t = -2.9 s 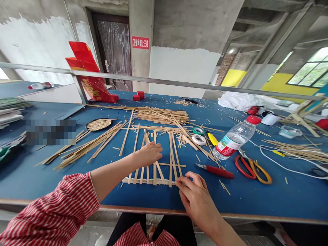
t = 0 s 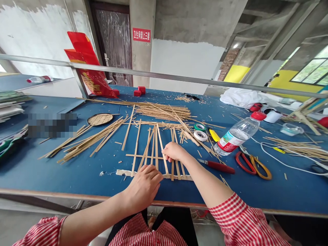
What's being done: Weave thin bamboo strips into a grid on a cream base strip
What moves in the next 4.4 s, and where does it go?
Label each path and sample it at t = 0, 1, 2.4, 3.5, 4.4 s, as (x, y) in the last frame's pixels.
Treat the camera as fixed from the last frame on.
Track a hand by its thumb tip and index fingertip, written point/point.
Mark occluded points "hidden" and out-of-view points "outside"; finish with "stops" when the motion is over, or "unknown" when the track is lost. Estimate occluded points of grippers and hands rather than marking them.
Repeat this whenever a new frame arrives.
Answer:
left hand: (159, 181)/(164, 183) (159, 179)/(166, 168) (158, 182)/(169, 178) (160, 179)/(170, 167) (129, 156)/(135, 155)
right hand: (164, 153)/(166, 160) (164, 152)/(166, 158) (162, 155)/(163, 160) (186, 159)/(180, 159) (187, 160)/(183, 164)

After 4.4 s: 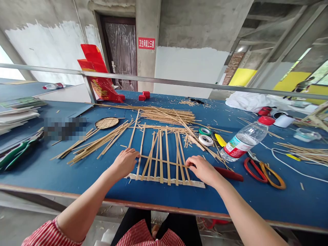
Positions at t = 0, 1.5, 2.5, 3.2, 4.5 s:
thin bamboo cross strip: (161, 161) (163, 174) (162, 177) (162, 178) (151, 176)
left hand: (134, 160)/(139, 159) (134, 168)/(139, 172) (158, 181)/(159, 172) (162, 182)/(163, 176) (140, 176)/(144, 168)
right hand: (192, 166)/(188, 169) (193, 174)/(191, 180) (175, 184)/(174, 178) (174, 183)/(174, 180) (149, 158)/(145, 160)

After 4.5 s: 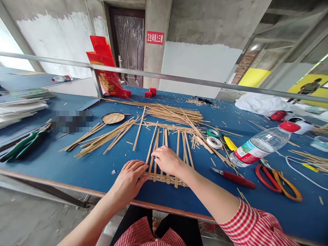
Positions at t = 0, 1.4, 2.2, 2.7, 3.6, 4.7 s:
thin bamboo cross strip: (158, 176) (167, 177) stops
thin bamboo strip: (177, 154) (177, 154) (186, 156) (185, 155) (185, 155) (175, 154)
thin bamboo strip: (186, 157) (186, 157) (188, 156) (188, 155) (193, 155) (190, 157)
left hand: (147, 175)/(150, 167) (156, 180)/(158, 173) (190, 198)/(194, 179) (192, 199)/(193, 179) (192, 201)/(193, 181) (185, 190)/(188, 179)
right hand: (155, 157)/(152, 159) (177, 186)/(174, 174) (189, 165)/(185, 158) (188, 166)/(184, 161) (187, 166)/(182, 159) (202, 178)/(196, 174)

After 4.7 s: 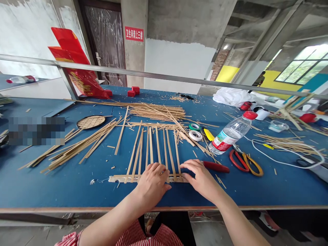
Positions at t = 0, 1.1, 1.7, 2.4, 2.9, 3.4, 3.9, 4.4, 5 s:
left hand: (169, 186)/(171, 175) (164, 185)/(164, 173) (158, 184)/(160, 167) (134, 177)/(134, 164) (133, 183)/(133, 173) (134, 181)/(131, 177) (132, 185)/(132, 175) (152, 188)/(155, 171) (177, 195)/(181, 176)
right hand: (184, 172)/(179, 168) (183, 179)/(179, 175) (180, 176)/(175, 172) (161, 181)/(157, 175) (140, 182)/(138, 173) (140, 182)/(139, 175) (144, 185)/(141, 176) (180, 179)/(177, 168) (181, 180)/(178, 170)

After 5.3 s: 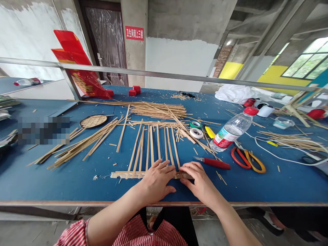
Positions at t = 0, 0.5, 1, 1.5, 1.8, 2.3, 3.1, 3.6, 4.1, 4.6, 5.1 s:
thin bamboo cross strip: (152, 173) (152, 173) (152, 173) (150, 174) (149, 176) (147, 175) (143, 175) stops
left hand: (177, 190)/(181, 173) (177, 186)/(180, 171) (178, 189)/(181, 173) (178, 192)/(182, 171) (161, 180)/(164, 169) (143, 180)/(145, 171) (145, 180)/(146, 163) (147, 182)/(148, 163) (139, 170)/(143, 159) (131, 164)/(137, 157) (133, 166)/(139, 158)
right hand: (183, 177)/(178, 169) (183, 177)/(178, 174) (183, 177)/(178, 174) (185, 177)/(180, 171) (178, 175)/(173, 172) (153, 177)/(149, 170) (163, 172)/(156, 165) (161, 172)/(155, 165) (148, 153)/(143, 153) (145, 153)/(141, 155) (153, 146)/(147, 150)

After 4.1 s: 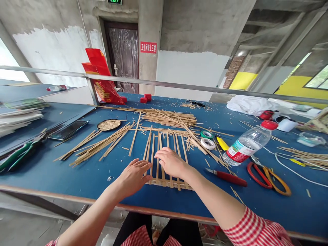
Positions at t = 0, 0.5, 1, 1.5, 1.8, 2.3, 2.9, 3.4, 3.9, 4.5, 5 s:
left hand: (151, 175)/(155, 165) (143, 169)/(148, 163) (145, 171)/(150, 163) (161, 189)/(167, 178) (163, 190)/(168, 176) (182, 208)/(184, 185) unknown
right hand: (160, 160)/(154, 159) (156, 160)/(151, 161) (164, 153)/(158, 156) (164, 155)/(160, 158) (168, 150)/(163, 152) (180, 152)/(175, 154) (178, 153)/(172, 154) (177, 153)/(171, 153) (176, 153)/(170, 153) (176, 154)/(170, 152) (187, 158)/(181, 155)

